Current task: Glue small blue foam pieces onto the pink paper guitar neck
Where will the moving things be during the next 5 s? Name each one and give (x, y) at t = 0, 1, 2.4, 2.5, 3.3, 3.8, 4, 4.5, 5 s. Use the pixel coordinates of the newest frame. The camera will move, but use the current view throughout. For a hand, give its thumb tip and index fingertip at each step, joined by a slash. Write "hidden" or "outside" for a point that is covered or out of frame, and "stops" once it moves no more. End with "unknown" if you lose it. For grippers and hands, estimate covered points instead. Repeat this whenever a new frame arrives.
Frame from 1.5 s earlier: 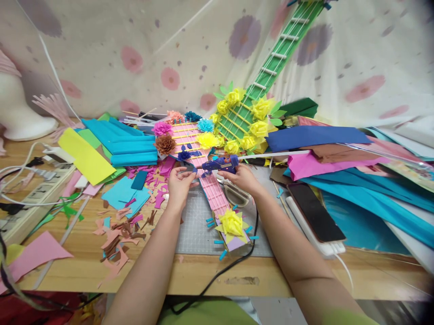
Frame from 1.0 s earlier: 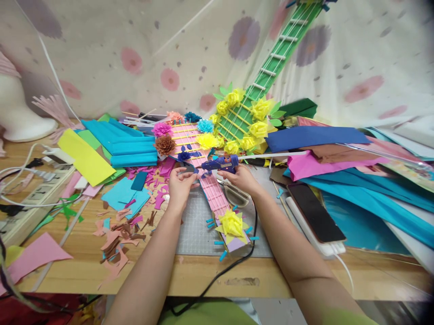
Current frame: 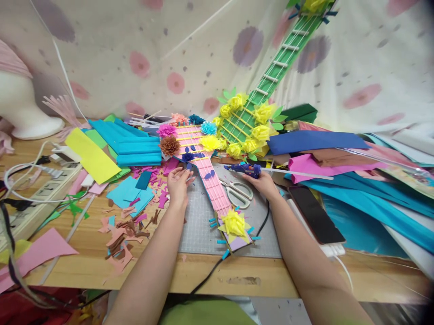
small blue foam petal: (189, 169) (185, 168) (190, 160) (190, 160) hidden hidden hidden hidden hidden
left hand: (191, 168)/(181, 169) (186, 168)/(181, 171) (186, 157)/(185, 137) (186, 156)/(185, 138) (185, 164)/(188, 143) (186, 162)/(190, 142) (186, 161)/(189, 141) (184, 160)/(188, 141) (190, 155)/(190, 155)
right hand: (242, 175)/(245, 174) (185, 167)/(187, 167) (189, 166)/(189, 161) (190, 164)/(191, 159) (187, 158)/(190, 157) (190, 157)/(191, 156) (193, 156)/(192, 155) (205, 155)/(207, 152) (238, 171)/(236, 171)

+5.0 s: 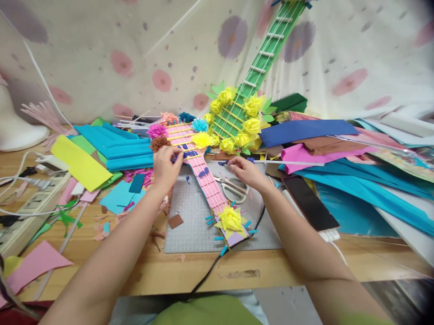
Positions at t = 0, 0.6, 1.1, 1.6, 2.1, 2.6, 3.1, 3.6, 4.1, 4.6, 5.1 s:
blue hot glue gun: (243, 162) (243, 165) (254, 154) (226, 171) (225, 172) (224, 171) (248, 160) (248, 166) (243, 168) stops
small blue foam petal: (201, 174) (201, 174) (191, 169) (199, 173) (198, 174) (199, 173) (196, 171) (186, 167) (185, 166) stops
left hand: (182, 155)/(181, 155) (202, 175)/(199, 174) (194, 172)/(187, 169) (199, 174)/(186, 171) (199, 174)/(186, 172) (200, 175)/(187, 172) (199, 173)/(189, 170) (186, 169)/(180, 166) (185, 167)/(175, 164) stops
right hand: (231, 167)/(229, 167) (241, 175)/(253, 173) (243, 163)/(244, 164) (220, 179)/(218, 174) (219, 180)/(217, 174) (219, 179)/(217, 174) (239, 165)/(239, 171) (242, 170)/(250, 167) (231, 179)/(239, 181) (185, 168)/(191, 164) (184, 167)/(188, 164)

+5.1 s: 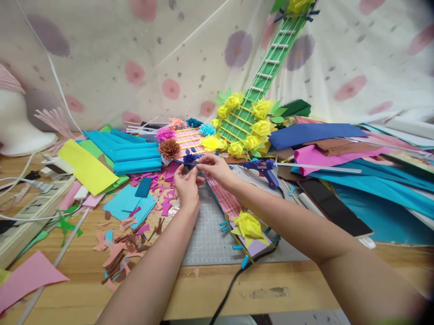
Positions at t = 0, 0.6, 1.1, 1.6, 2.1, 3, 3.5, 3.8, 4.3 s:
small blue foam petal: (196, 163) (203, 157) (198, 156) (193, 157) hidden hidden hidden hidden hidden
left hand: (196, 166)/(184, 165) (196, 160)/(189, 141) (189, 156)/(185, 139) (189, 156)/(185, 140) (187, 156)/(184, 141) (190, 157)/(186, 141) (191, 160)/(191, 142) (189, 160)/(190, 142) (190, 154)/(184, 135)
right hand: (196, 166)/(199, 164) (205, 162)/(207, 152) (201, 160)/(199, 153) (199, 161)/(199, 160) (195, 161)/(196, 159) (196, 156)/(196, 153) (198, 155)/(198, 152) (203, 153)/(204, 149) (234, 163)/(237, 163)

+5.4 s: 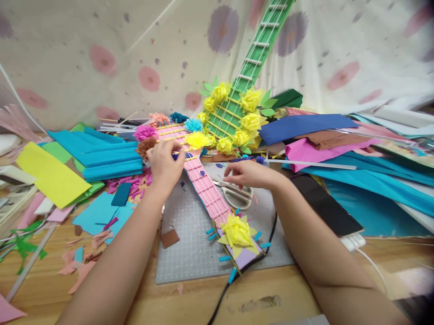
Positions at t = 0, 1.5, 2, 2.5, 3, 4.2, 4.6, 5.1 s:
blue hot glue gun: (254, 161) (229, 163) (226, 165) (225, 165) (239, 157) (245, 163) stops
small blue foam petal: (203, 173) (194, 167) (195, 168) (195, 169) (191, 165) (146, 158) (144, 157) (161, 164)
left hand: (182, 151)/(182, 151) (196, 170)/(191, 169) (197, 170)/(193, 170) (197, 171)/(193, 171) (196, 169)/(189, 167) (146, 158)/(137, 154) (145, 158)/(138, 154) (162, 166)/(154, 160)
right hand: (224, 181)/(225, 182) (222, 172)/(224, 171) (219, 174)/(220, 173) (220, 173)/(219, 172) (228, 163)/(232, 169) (184, 174)/(185, 155) (165, 163)/(163, 146) (171, 158)/(172, 143)

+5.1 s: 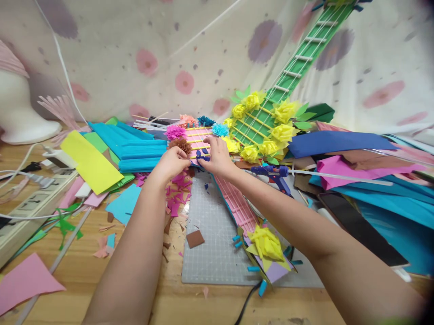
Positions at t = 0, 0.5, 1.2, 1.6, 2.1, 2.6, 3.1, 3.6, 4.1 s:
left hand: (191, 165)/(186, 159) (197, 165)/(188, 157) (199, 162)/(191, 158) (195, 150)/(193, 156) (194, 150)/(195, 156) (194, 150)/(195, 156) (175, 129)/(164, 128) (162, 121)/(161, 116) (200, 139)/(197, 144)
right hand: (201, 158)/(202, 143) (201, 159)/(203, 144) (201, 159)/(203, 143) (202, 159)/(204, 144) (197, 164)/(196, 141) (197, 163)/(196, 143) (235, 161)/(233, 153) (252, 175)/(249, 180) (252, 180)/(251, 182)

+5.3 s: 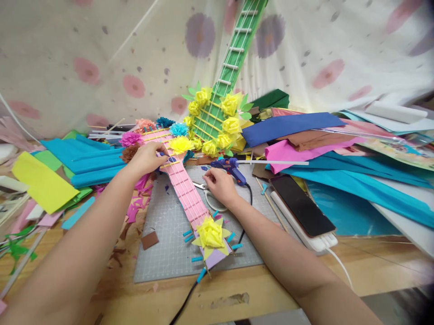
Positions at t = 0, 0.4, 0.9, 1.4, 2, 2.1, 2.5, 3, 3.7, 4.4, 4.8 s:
blue hot glue gun: (227, 164) (227, 164) (225, 166) (212, 166) (205, 173) (205, 174) (203, 174) (204, 172) (219, 166) stops
small blue foam petal: (171, 160) (177, 169) (170, 172) (173, 171) (177, 174) (177, 174) (177, 175) (177, 175) (168, 163) (172, 159) (173, 162)
left hand: (168, 158)/(167, 156) (178, 167)/(173, 164) (172, 177)/(170, 172) (174, 176)/(173, 172) (176, 176)/(171, 170) (176, 177)/(171, 170) (178, 177)/(171, 170) (178, 178)/(172, 171) (169, 167)/(165, 165) (173, 160)/(166, 164) (173, 164)/(167, 168)
right hand: (206, 177)/(205, 180) (217, 185)/(217, 187) (223, 178)/(229, 173) (207, 177)/(210, 174) (198, 182)/(198, 173) (198, 183)/(198, 173) (197, 183)/(197, 175) (198, 182)/(196, 173) (215, 172)/(218, 169) (223, 184)/(234, 179) (172, 167)/(178, 162)

